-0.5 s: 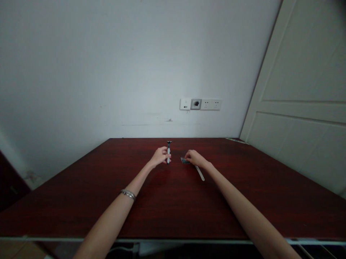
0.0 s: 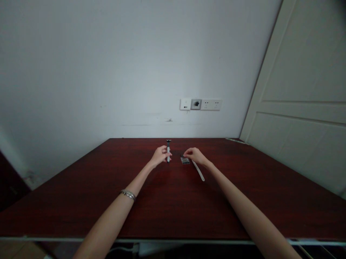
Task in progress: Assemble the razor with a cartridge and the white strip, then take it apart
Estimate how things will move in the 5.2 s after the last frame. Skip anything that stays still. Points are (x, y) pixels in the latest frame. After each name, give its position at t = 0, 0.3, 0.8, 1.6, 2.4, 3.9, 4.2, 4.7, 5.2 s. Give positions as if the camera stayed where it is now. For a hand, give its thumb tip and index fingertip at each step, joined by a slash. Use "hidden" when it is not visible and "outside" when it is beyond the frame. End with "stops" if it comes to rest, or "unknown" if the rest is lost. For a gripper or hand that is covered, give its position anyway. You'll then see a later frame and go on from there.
black and silver razor handle: (168, 152) (169, 152) (169, 152) (171, 153) (170, 152) (173, 156) stops
black and teal razor cartridge: (183, 156) (181, 154) (179, 154) (176, 153) (175, 152) (174, 144) stops
left hand: (171, 154)/(170, 151) (172, 154)/(171, 151) (172, 155)/(171, 151) (173, 155)/(173, 151) (173, 153)/(171, 150) (178, 162)/(171, 161) stops
right hand: (185, 156)/(184, 157) (181, 153)/(181, 154) (179, 155)/(181, 154) (177, 157)/(176, 154) (179, 154)/(177, 152) (178, 146)/(176, 143) (178, 146)/(176, 143) (177, 147)/(175, 144) (176, 148)/(174, 146)

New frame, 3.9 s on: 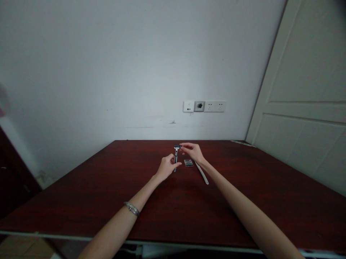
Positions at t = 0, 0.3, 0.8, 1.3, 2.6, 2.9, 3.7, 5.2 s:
black and teal razor cartridge: (177, 146) (177, 146) (177, 147) (176, 148) (176, 148) (176, 149) (173, 145) (173, 156)
left hand: (181, 164)/(175, 163) (181, 164)/(175, 163) (181, 163)/(176, 163) (181, 163)/(176, 165) (181, 162)/(179, 162) (182, 162)/(179, 164) (178, 156)/(176, 157) (160, 146)/(161, 147)
right hand: (181, 148)/(179, 145) (181, 148)/(179, 145) (181, 149)/(178, 146) (179, 150)/(178, 148) (179, 151)/(178, 149) (179, 151)/(179, 149) (183, 145)/(182, 144) (171, 169)/(175, 169)

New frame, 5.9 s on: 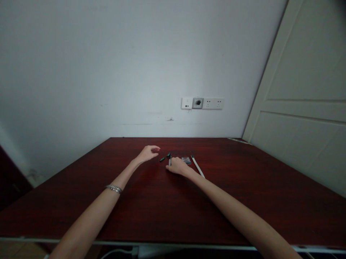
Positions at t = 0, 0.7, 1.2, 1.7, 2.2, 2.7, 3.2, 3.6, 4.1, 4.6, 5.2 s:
black and teal razor cartridge: (162, 159) (162, 159) (162, 159) (166, 153) (175, 156) (178, 154) (178, 152) (177, 156) (178, 159) (189, 158) (187, 159)
left hand: (158, 155)/(160, 150) (161, 162)/(167, 151) (161, 162)/(166, 150) (166, 156)/(168, 145) (174, 160)/(177, 147) (175, 159)/(176, 148) (175, 154)/(176, 155) (175, 159)/(175, 159) (175, 160)/(175, 161) (180, 162)/(179, 154) (184, 164)/(183, 150)
right hand: (167, 167)/(171, 166) (184, 155)/(190, 160) (184, 156)/(191, 161) (183, 153)/(183, 156) (178, 156)/(177, 159) (178, 154)/(179, 159) (178, 152)/(177, 156) (180, 156)/(178, 153) (181, 160)/(180, 159) (192, 159)/(191, 159) (191, 160)/(189, 160)

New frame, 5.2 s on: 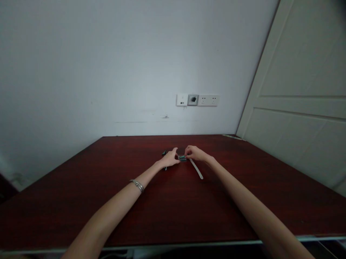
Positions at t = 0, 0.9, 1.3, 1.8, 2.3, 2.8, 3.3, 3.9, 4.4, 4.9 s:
black and silver razor handle: (166, 168) (166, 168) (166, 168) (165, 163) (166, 161) (223, 154) (235, 157) (236, 161) stops
black and teal razor cartridge: (164, 153) (164, 153) (164, 153) (164, 154) (166, 153) (216, 147) (222, 150) stops
clear plastic cartridge case: (182, 159) (182, 159) (182, 159) (182, 159) (182, 159) (182, 159) (184, 157) (184, 157) (199, 158) (205, 158)
left hand: (180, 162)/(178, 148) (180, 162)/(179, 148) (177, 153)/(176, 149) (149, 135)/(149, 137) (150, 138)/(150, 140) (177, 160)/(177, 149) (181, 161)/(180, 148) (181, 162)/(183, 149) (197, 164)/(198, 147) (202, 163)/(199, 143)
right hand: (186, 157)/(185, 157) (187, 154)/(187, 155) (187, 153)/(188, 154) (163, 161)/(168, 162) (167, 160)/(169, 159) (217, 153)/(221, 158) (225, 157)/(231, 162) (224, 154)/(232, 159) (208, 166)/(201, 153) (212, 164)/(205, 155)

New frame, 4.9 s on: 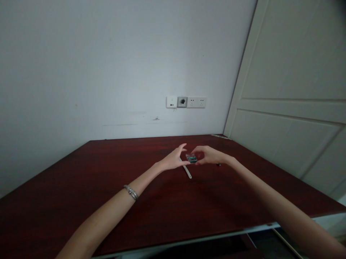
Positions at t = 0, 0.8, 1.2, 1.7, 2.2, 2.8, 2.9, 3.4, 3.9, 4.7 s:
clear plastic cartridge case: (191, 158) (212, 158) (220, 158) stops
long white strip: (187, 170) (187, 170) (187, 170) (187, 170) (184, 166) (224, 154) (228, 156) (233, 160) stops
left hand: (189, 163)/(186, 144) (159, 153)/(157, 147) (157, 155)/(156, 149) (158, 158)/(156, 152) stops

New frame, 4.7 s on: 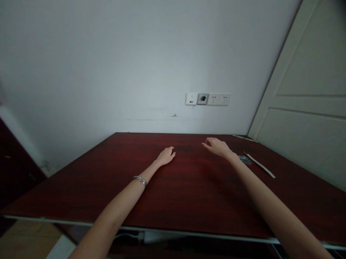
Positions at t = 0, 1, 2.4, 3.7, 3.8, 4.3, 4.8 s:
clear plastic cartridge case: (245, 160) (245, 160) (246, 159) (201, 157) (199, 157) (182, 159) (180, 160)
left hand: (175, 153)/(175, 149) (175, 154)/(176, 152) (201, 158)/(204, 156) (199, 164)/(200, 149) (196, 163)/(198, 149) (180, 162)/(181, 153) (177, 164)/(179, 154)
right hand: (203, 144)/(207, 146) (186, 156)/(187, 153) (249, 164)/(238, 155) (204, 164)/(196, 148) (201, 164)/(193, 147) (221, 153)/(225, 153) (230, 158)/(237, 159)

